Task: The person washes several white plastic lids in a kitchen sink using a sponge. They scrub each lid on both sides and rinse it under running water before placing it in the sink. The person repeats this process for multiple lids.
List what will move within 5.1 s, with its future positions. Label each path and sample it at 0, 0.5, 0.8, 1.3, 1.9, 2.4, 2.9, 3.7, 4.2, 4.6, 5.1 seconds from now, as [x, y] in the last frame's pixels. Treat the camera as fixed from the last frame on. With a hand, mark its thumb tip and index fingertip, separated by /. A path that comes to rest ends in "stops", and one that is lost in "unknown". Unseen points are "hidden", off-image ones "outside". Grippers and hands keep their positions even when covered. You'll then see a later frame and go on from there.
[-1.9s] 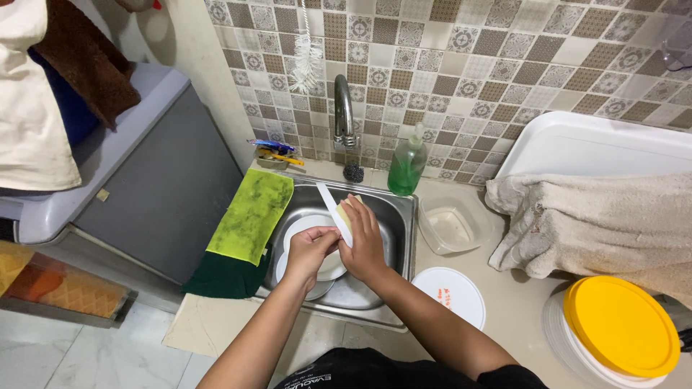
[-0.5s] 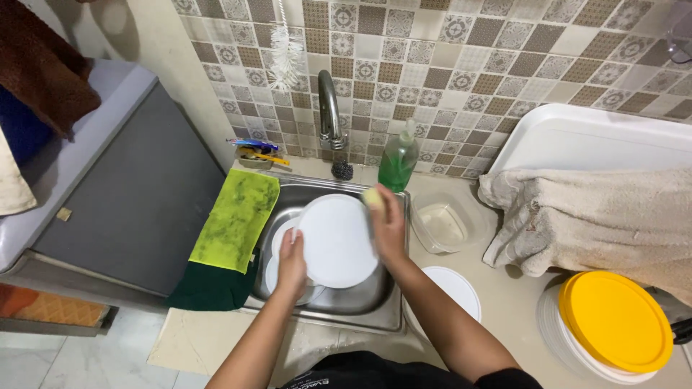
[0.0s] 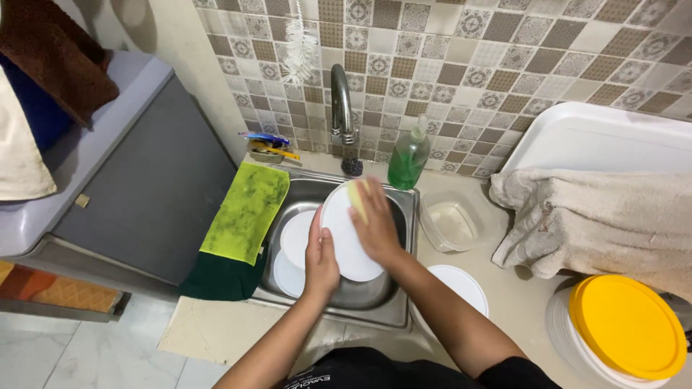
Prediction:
plain white round plastic lid: [353, 231] [325, 232] [309, 243] [308, 251] stops
white round plastic lid with orange writing: [454, 297] [454, 297] [454, 297] [454, 297] [445, 300] [438, 309] [394, 283] [306, 224] [271, 219] [236, 203] [246, 206]
yellow and green sponge: [357, 200] [388, 219] [442, 218] [467, 217] [428, 220] [447, 212] [464, 199] [330, 221] [336, 214] [312, 220] [321, 217]
left hand: [326, 230]/[319, 208] [287, 232]/[288, 228] [282, 240]/[277, 240] [335, 253]/[328, 237] [409, 309]/[419, 280] [407, 297]/[401, 288] [359, 282]/[366, 268] [288, 203]/[290, 191] [279, 208]/[284, 195] [254, 191]/[260, 175] [264, 203]/[269, 187]
right hand: [352, 209]/[358, 182] [402, 209]/[390, 209] [443, 217]/[438, 209] [458, 225]/[470, 212] [424, 239]/[425, 209] [453, 201]/[449, 208] [474, 201]/[460, 185] [331, 240]/[327, 212] [328, 225]/[333, 204] [305, 231]/[303, 207] [314, 230]/[311, 208]

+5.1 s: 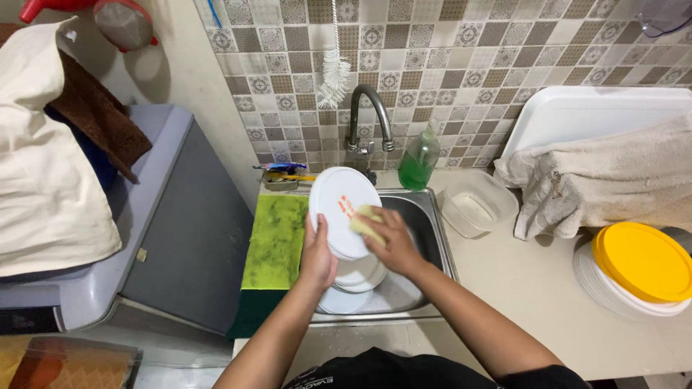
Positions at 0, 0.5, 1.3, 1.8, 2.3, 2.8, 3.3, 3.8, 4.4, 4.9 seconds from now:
white round plastic lid with orange writing: [345, 212] [334, 197] [355, 215] [356, 222] [342, 202] [340, 195] [353, 208] [363, 211] [361, 232] [375, 221]
yellow and green sponge: [368, 224] [369, 216] [364, 192] [367, 206] [348, 237] [360, 222] [380, 192] [362, 200] [364, 203] [390, 207]
left hand: [319, 218]/[314, 204] [311, 211]/[302, 195] [354, 228]/[346, 207] [351, 230]/[347, 207] [321, 213]/[318, 195] [322, 217]/[320, 197] [340, 232]/[335, 211] [339, 229]/[339, 208] [365, 245]/[367, 228] [370, 246]/[368, 226]
right hand: [363, 238]/[357, 217] [372, 231]/[364, 216] [368, 207]/[362, 195] [374, 211]/[365, 206] [354, 246]/[348, 240] [365, 234]/[360, 227] [380, 204]/[378, 194] [365, 213]/[361, 204] [372, 197]/[362, 198] [402, 188]/[384, 192]

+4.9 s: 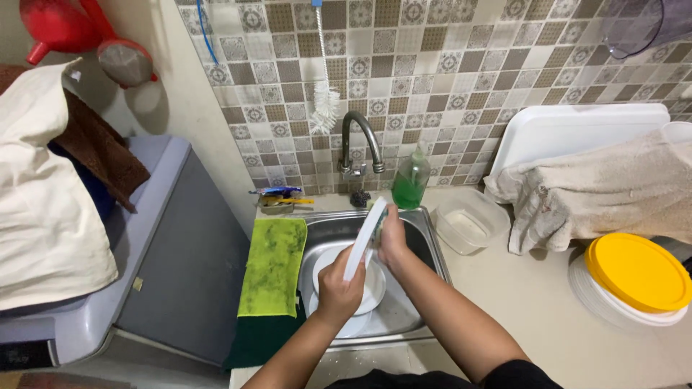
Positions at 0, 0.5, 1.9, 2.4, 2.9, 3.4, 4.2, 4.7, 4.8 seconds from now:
white round plastic lid with orange writing: [365, 239] [364, 237] [346, 246] [359, 238] [353, 244] [343, 243] [353, 248] [332, 234] [343, 245]
yellow and green sponge: [381, 225] [393, 219] [395, 193] [342, 204] [326, 233] [330, 243] [339, 261] [338, 250] [357, 224]
left hand: [362, 264]/[359, 244] [350, 256]/[340, 231] [305, 252]/[318, 242] [320, 241]/[333, 225] [310, 247]/[327, 233] [300, 250]/[313, 235] [310, 254]/[327, 239] [292, 246]/[305, 228] [306, 258]/[317, 241]
right hand: [391, 205]/[374, 210] [404, 198]/[393, 210] [390, 204]/[402, 178] [346, 217]/[340, 190] [328, 251]/[318, 224] [333, 272]/[316, 247] [340, 288]/[326, 244] [341, 273]/[325, 246] [359, 237]/[352, 211]

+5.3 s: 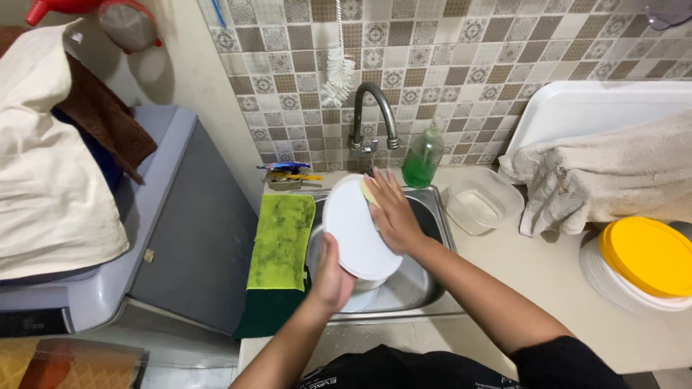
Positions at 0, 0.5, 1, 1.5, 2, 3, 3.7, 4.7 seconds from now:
white round plastic lid with orange writing: [362, 227] [362, 236] [362, 232] [386, 237] [378, 241] [363, 238] [358, 256] [350, 252]
yellow and green sponge: [370, 192] [358, 198] [378, 241] [383, 225] [388, 209] [350, 225] [449, 246] [441, 267]
left hand: [322, 237]/[336, 220] [337, 245]/[344, 229] [341, 227]/[350, 218] [351, 236]/[354, 228] [349, 233]/[353, 227] [334, 228]/[345, 228] [341, 247]/[330, 249] [360, 275]/[364, 263]
right hand: [373, 206]/[363, 178] [359, 209]/[351, 180] [372, 272]/[370, 222] [446, 219]/[414, 216] [377, 225]/[383, 189] [346, 240]/[339, 213] [477, 229]/[451, 227] [453, 252]/[442, 252]

